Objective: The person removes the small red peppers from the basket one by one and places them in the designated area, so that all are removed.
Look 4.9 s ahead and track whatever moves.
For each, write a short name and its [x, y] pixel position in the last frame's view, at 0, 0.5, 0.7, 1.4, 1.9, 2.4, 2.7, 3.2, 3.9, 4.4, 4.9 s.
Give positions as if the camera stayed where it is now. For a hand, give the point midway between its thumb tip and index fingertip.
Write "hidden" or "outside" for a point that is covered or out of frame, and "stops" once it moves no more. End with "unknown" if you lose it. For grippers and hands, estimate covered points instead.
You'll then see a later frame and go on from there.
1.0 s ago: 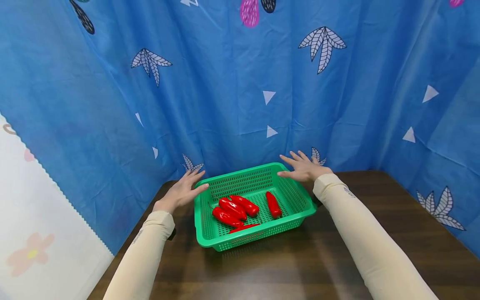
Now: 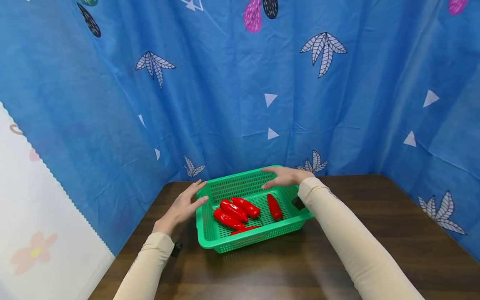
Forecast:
left hand: [205, 191] [205, 198] [207, 203] [207, 210] stops
right hand: [262, 180] [257, 184] [256, 186] [252, 192] [246, 198] [246, 202] [245, 205] [246, 208] [247, 207] [249, 210] [249, 211]

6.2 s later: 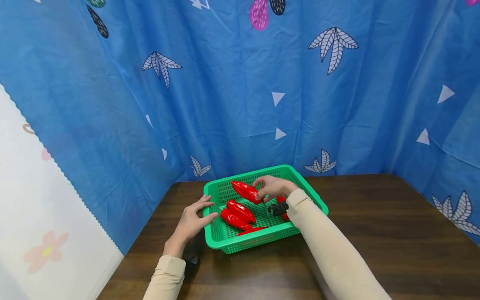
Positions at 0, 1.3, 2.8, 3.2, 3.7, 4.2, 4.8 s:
small red pepper: [247, 192] [259, 183] [314, 189] [331, 197] [346, 207] [351, 215] [351, 221]
right hand: [253, 195] [269, 186] [327, 191] [344, 200] [361, 209] [365, 217] [365, 221]

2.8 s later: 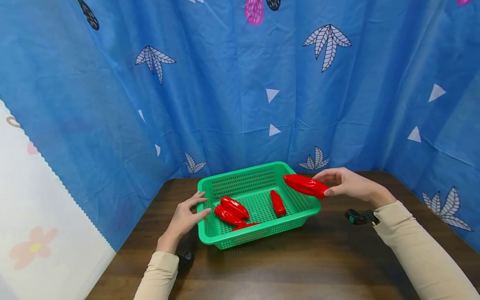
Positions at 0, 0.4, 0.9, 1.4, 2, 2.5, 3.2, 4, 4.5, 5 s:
small red pepper: [306, 186] [325, 193] [337, 202] [343, 211] [344, 219] [343, 222] [341, 221] stops
right hand: [319, 188] [335, 197] [352, 206] [356, 213] [356, 218] [354, 217] [353, 216] [351, 207] [339, 196] [320, 190]

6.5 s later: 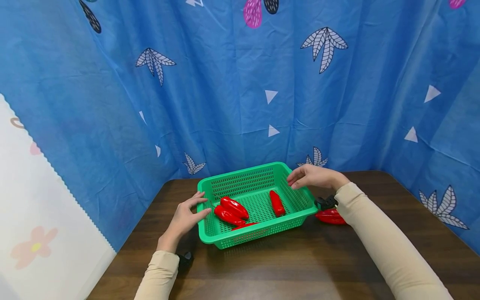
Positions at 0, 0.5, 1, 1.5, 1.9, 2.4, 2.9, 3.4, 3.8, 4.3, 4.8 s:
right hand: [290, 185] [286, 183] [282, 183] [277, 185] [275, 186] [272, 189] [271, 189] [271, 189] [272, 193] stops

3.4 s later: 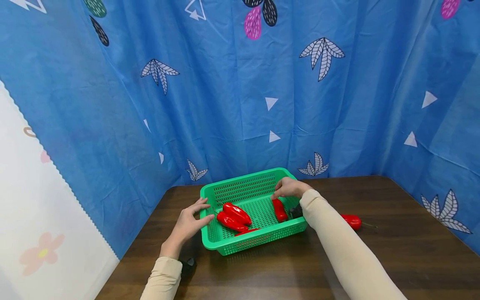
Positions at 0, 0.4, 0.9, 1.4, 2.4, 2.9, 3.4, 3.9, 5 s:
small red pepper: [279, 210] [279, 210] [279, 210] [279, 210] [275, 211] [274, 211] [273, 210] [268, 204] [263, 189]
right hand: [273, 195] [274, 199] [276, 197] [276, 200] [274, 208] [277, 207] [273, 209] [265, 202] [261, 185]

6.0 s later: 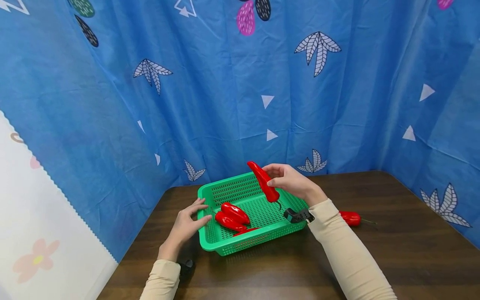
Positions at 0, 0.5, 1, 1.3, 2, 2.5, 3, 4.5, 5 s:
small red pepper: [265, 182] [273, 190] [289, 208] [300, 210] [322, 213] [339, 219] [344, 233] [346, 244] [345, 239]
right hand: [264, 179] [270, 187] [287, 208] [297, 210] [322, 214] [338, 221] [343, 235] [346, 242] [345, 236]

